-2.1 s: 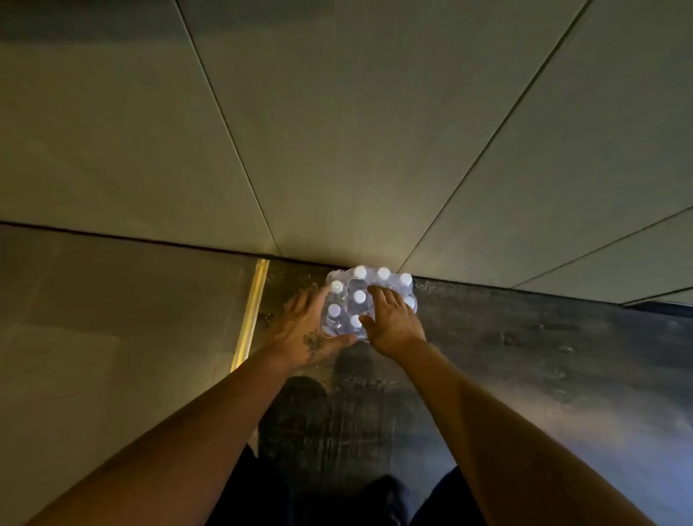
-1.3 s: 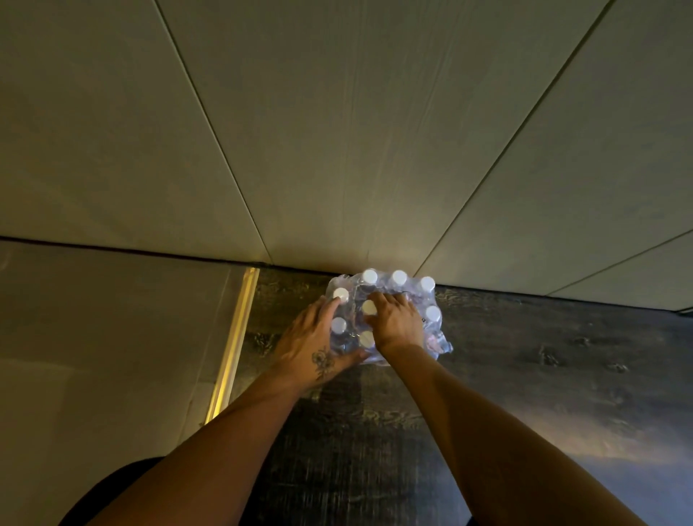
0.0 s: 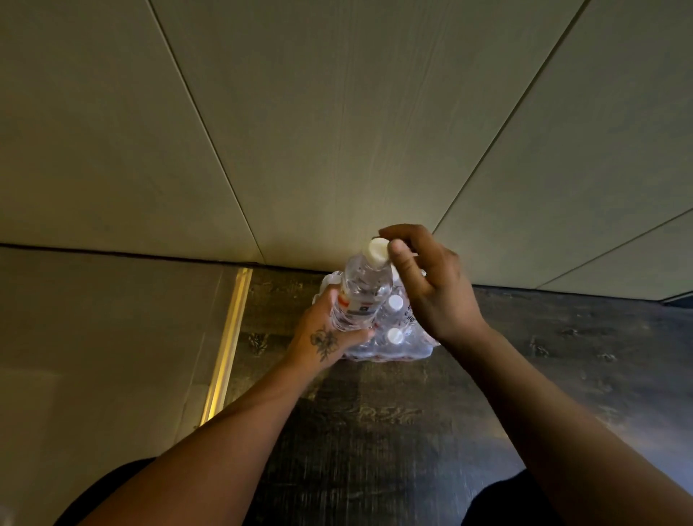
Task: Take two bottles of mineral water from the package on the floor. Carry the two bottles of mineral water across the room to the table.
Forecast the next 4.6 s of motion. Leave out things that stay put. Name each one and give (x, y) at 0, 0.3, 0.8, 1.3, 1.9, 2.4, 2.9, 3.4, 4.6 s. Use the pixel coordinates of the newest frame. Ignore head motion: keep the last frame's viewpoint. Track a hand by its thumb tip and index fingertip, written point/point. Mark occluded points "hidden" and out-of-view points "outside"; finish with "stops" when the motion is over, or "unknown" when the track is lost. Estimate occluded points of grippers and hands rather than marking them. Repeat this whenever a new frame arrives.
clear water bottle with white cap and red-white label: (363, 290) (363, 292) (359, 287) (356, 280) (358, 271) (355, 270) (351, 269) (352, 258) outside
clear water bottle with white cap and red-white label: (394, 309) (393, 307) (392, 305) (412, 268) (409, 240) (411, 236) (415, 227) (429, 237) (621, 157)
left hand: (378, 331)/(363, 288) (374, 332)/(355, 291) (374, 329)/(358, 283) (370, 326)/(356, 284) (379, 315)/(358, 277) (374, 315)/(354, 279) (370, 315)/(350, 279) (378, 316)/(356, 276) (575, 261)/(393, 213)
right hand: (393, 241)/(385, 237) (386, 291)/(394, 279) (389, 309)/(396, 289) (428, 242)/(434, 228) (421, 214)/(429, 201) (392, 243)/(419, 216) (385, 265)/(410, 234) (400, 284)/(416, 256) (564, 285)/(545, 218)

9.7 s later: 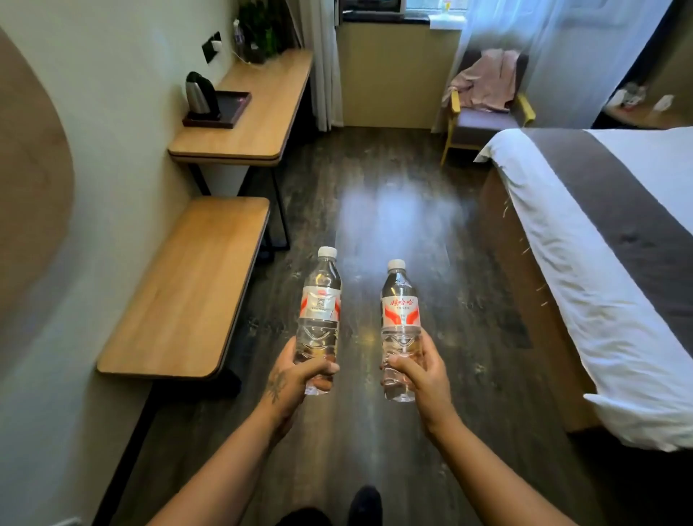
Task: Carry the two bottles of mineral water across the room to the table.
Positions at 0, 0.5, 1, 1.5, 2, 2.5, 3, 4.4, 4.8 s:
clear water bottle with white cap and red-white label: (319, 318) (330, 196) (337, 124) (349, 85) (345, 63) (344, 42) (345, 28) (312, 14) (288, 26)
clear water bottle with white cap and red-white label: (400, 328) (389, 203) (379, 131) (389, 95) (377, 62) (371, 43) (371, 30) (333, 18) (299, 28)
left hand: (335, 377)/(326, 346) (341, 222)/(335, 220) (343, 143)/(340, 142) (358, 95)/(352, 102) (352, 72)/(346, 76) (350, 48)/(346, 56) (352, 34)/(347, 40) (324, 16)/(316, 25) (305, 27)/(293, 39)
right hand: (389, 359)/(398, 330) (380, 216)/(389, 208) (372, 138)/(379, 138) (384, 104)/(388, 100) (373, 67)/(377, 70) (367, 45)/(371, 50) (369, 31)/(371, 37) (335, 20)/(333, 23) (307, 28)/(298, 35)

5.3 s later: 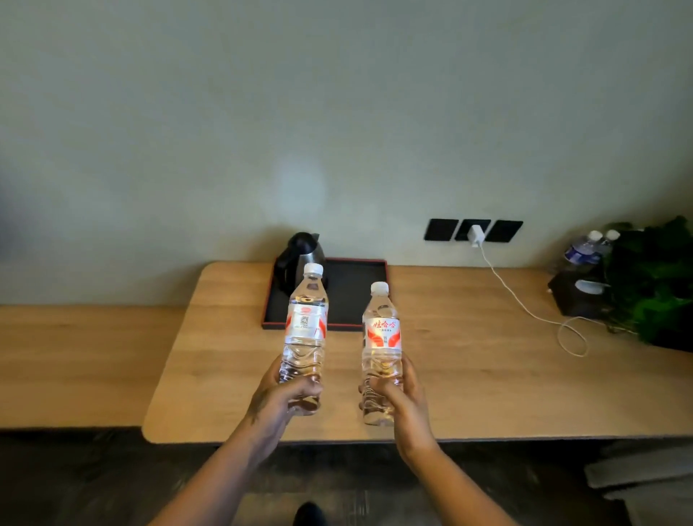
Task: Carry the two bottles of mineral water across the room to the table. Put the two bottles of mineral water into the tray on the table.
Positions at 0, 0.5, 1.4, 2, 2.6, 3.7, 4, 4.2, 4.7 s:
clear water bottle with white cap and red-white label: (305, 335) (321, 298) (345, 261) (353, 240) (361, 255) (363, 240) stops
clear water bottle with white cap and red-white label: (381, 349) (383, 320) (396, 270) (383, 247) (384, 259) (380, 241) stops
left hand: (321, 392)/(314, 361) (330, 344)/(329, 323) (363, 284)/(351, 288) (363, 267)/(355, 247) (367, 272)/(355, 253) (364, 238)/(370, 221) (363, 237)/(366, 225) (365, 238)/(365, 226) (373, 237)/(363, 224)
right hand: (369, 386)/(384, 352) (371, 349)/(385, 325) (392, 285)/(396, 275) (377, 268)/(381, 249) (375, 272)/(381, 253) (384, 241)/(390, 225) (381, 239)/(384, 228) stops

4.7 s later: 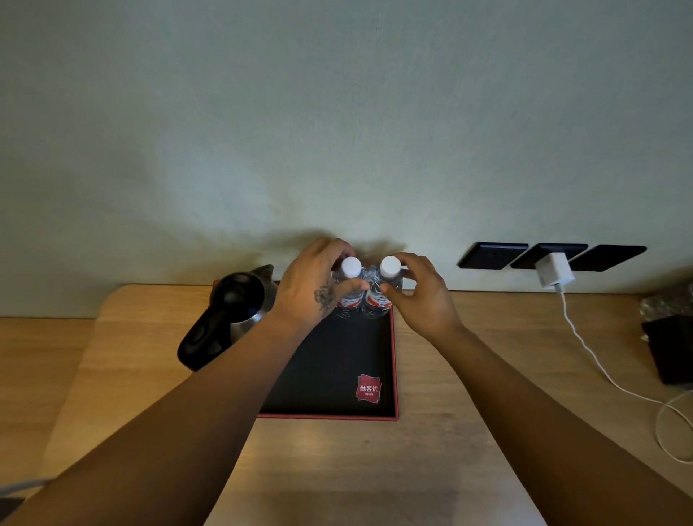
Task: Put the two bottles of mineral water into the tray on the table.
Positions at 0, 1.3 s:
left hand: (368, 286)/(350, 258) (360, 310)/(339, 285)
right hand: (382, 289)/(391, 260) (375, 310)/(395, 276)

